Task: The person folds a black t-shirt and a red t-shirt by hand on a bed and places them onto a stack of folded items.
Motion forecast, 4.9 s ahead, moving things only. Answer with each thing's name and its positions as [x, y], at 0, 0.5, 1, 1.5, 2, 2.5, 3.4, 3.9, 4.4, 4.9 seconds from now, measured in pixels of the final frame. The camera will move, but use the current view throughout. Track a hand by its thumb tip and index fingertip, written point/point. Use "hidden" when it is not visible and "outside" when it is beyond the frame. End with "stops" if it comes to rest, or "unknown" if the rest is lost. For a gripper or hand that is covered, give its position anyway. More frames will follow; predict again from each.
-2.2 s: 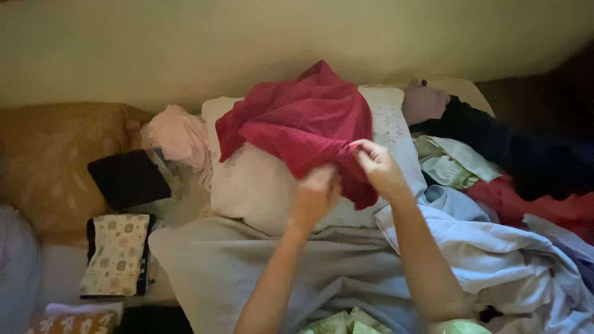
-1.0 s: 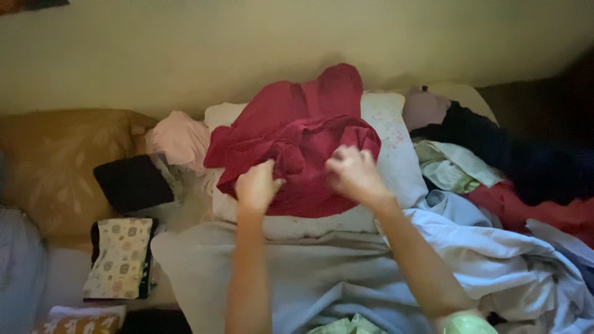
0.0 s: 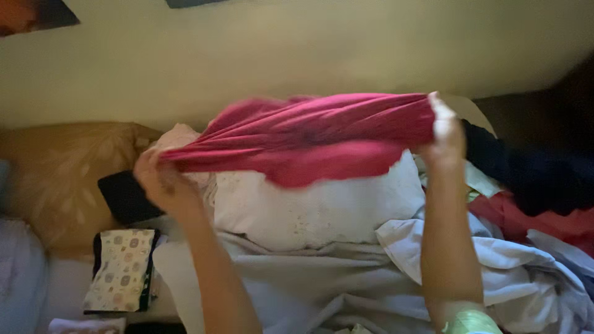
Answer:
red t-shirt: [306, 137] [342, 186] [306, 178] [317, 194] [320, 193] [334, 186] [349, 181] [340, 184] [343, 177] [340, 182]
left hand: [167, 161]/[164, 151] [328, 165]/[317, 154] [212, 111]/[215, 112] [313, 189]/[307, 158] [301, 177]/[292, 155] [285, 128]/[291, 121] [318, 205]/[320, 204] [330, 158]/[347, 152] [362, 189]/[368, 177] [340, 160]/[342, 146]
right hand: [436, 93]/[422, 97] [389, 119]/[391, 111] [376, 205]/[369, 192] [330, 183]/[336, 158] [351, 150]/[350, 147] [333, 166]/[346, 140] [388, 133]/[371, 127] [342, 160]/[343, 146] [310, 220]/[302, 195] [350, 157]/[355, 155]

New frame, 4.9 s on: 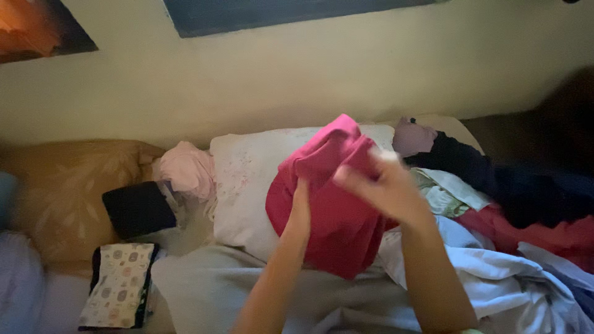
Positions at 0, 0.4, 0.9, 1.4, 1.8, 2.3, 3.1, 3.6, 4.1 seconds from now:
red t-shirt: [332, 199] [330, 196] [329, 199] [327, 190] [330, 206] [316, 187] [341, 116] [303, 151] [306, 176]
left hand: [332, 179]/[334, 166] [325, 173]/[327, 159] [334, 180]/[339, 173] [171, 154]/[184, 154] [327, 190]/[285, 149] [234, 129]/[241, 125] [278, 75]/[257, 55] [346, 147]/[355, 129] [334, 153]/[326, 125]
right hand: [339, 175]/[344, 174] [320, 237]/[324, 229] [318, 217]/[306, 200] [387, 133]/[381, 146] [329, 162]/[310, 156] [349, 185]/[334, 174] [406, 96]/[411, 45] [330, 181]/[318, 135] [318, 228]/[307, 201]

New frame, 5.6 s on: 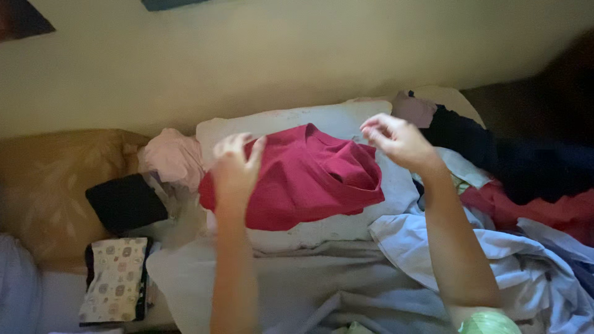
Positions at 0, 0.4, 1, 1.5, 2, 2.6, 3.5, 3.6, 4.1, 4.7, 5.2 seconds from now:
red t-shirt: [297, 178] [302, 177] [301, 145] [289, 157] [297, 174] [292, 165] [311, 149] [306, 145] [320, 176] [323, 91] [304, 114]
left hand: [263, 141]/[247, 136] [288, 138]/[280, 137] [236, 106]/[232, 96] [221, 96]/[207, 109] [212, 146]/[209, 125] [197, 121]/[191, 119] [196, 118]/[195, 112] [177, 115]/[176, 112] [207, 146]/[217, 131] [207, 117]/[208, 108] [227, 127]/[227, 123]
right hand: [368, 132]/[366, 127] [380, 157]/[374, 129] [364, 95]/[361, 70] [324, 156]/[319, 135] [374, 112]/[378, 102] [394, 116]/[411, 118] [456, 61]/[463, 63] [463, 57]/[468, 60] [406, 159]/[405, 155] [414, 167]/[412, 165] [413, 95]/[403, 94]

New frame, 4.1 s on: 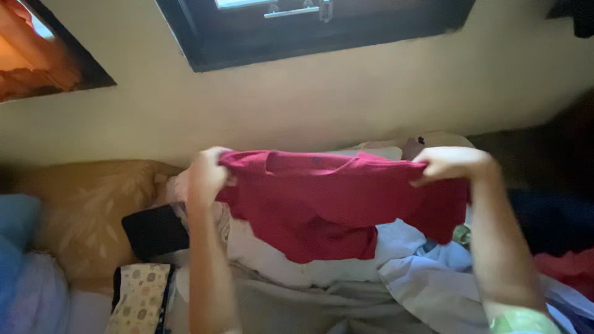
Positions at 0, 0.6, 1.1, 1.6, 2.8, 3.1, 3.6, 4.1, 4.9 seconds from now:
red t-shirt: [329, 199] [334, 118] [315, 140] [222, 204] [324, 197] [322, 192] [322, 194] [323, 198] [317, 200]
left hand: [223, 168]/[233, 154] [223, 140]/[225, 132] [242, 150]/[242, 145] [264, 133]/[261, 130] [208, 221]/[213, 220] [207, 205]/[214, 204] [206, 210]/[209, 214] [198, 234]/[199, 235] [191, 262]/[186, 242]
right hand: [414, 186]/[413, 182] [422, 192]/[421, 190] [420, 125]/[410, 123] [390, 195]/[372, 190] [428, 218]/[412, 214] [412, 222]/[400, 221] [422, 219]/[412, 218] [441, 229]/[435, 237] [442, 252]/[445, 245]

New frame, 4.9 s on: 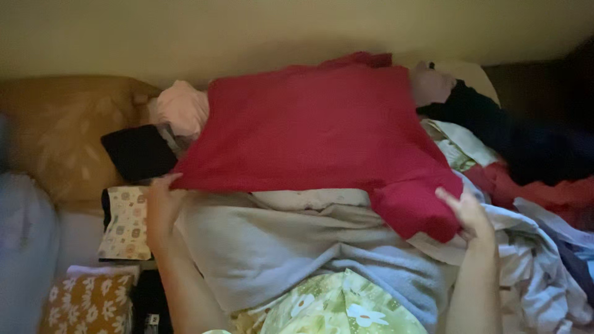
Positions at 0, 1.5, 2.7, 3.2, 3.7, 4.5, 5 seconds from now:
left hand: [190, 194]/[182, 174] [179, 141]/[181, 141] [195, 149]/[200, 158] [190, 152]/[180, 132] [193, 159]/[197, 154] [248, 156]/[241, 154] [249, 144]/[245, 129]
right hand: [443, 190]/[447, 183] [467, 162]/[461, 165] [476, 163]/[475, 168] [398, 141]/[388, 130] [452, 158]/[460, 167] [401, 161]/[407, 156] [400, 142]/[411, 132]

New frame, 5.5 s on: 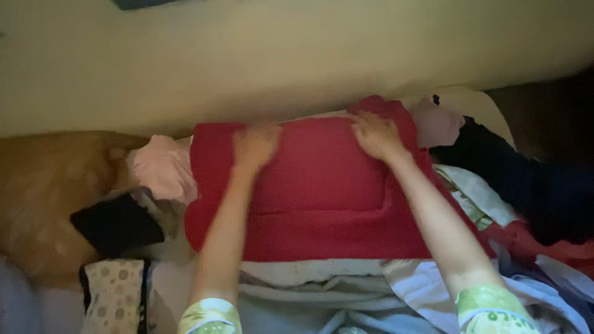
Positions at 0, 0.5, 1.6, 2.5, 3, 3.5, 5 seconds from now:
red t-shirt: [320, 187] [316, 198] [325, 193] [317, 194] [308, 199] [307, 190] [315, 176]
left hand: [276, 133]/[271, 125] [262, 135]/[267, 131] [198, 185]/[186, 175] [185, 151]/[186, 162] [166, 147]/[163, 150] [154, 157]/[160, 156] [389, 180]/[399, 165]
right hand: [350, 132]/[348, 116] [355, 128]/[345, 116] [452, 200]/[458, 189] [424, 201]/[419, 198] [437, 121]/[447, 118] [430, 121]/[436, 122] [433, 184]/[434, 158]

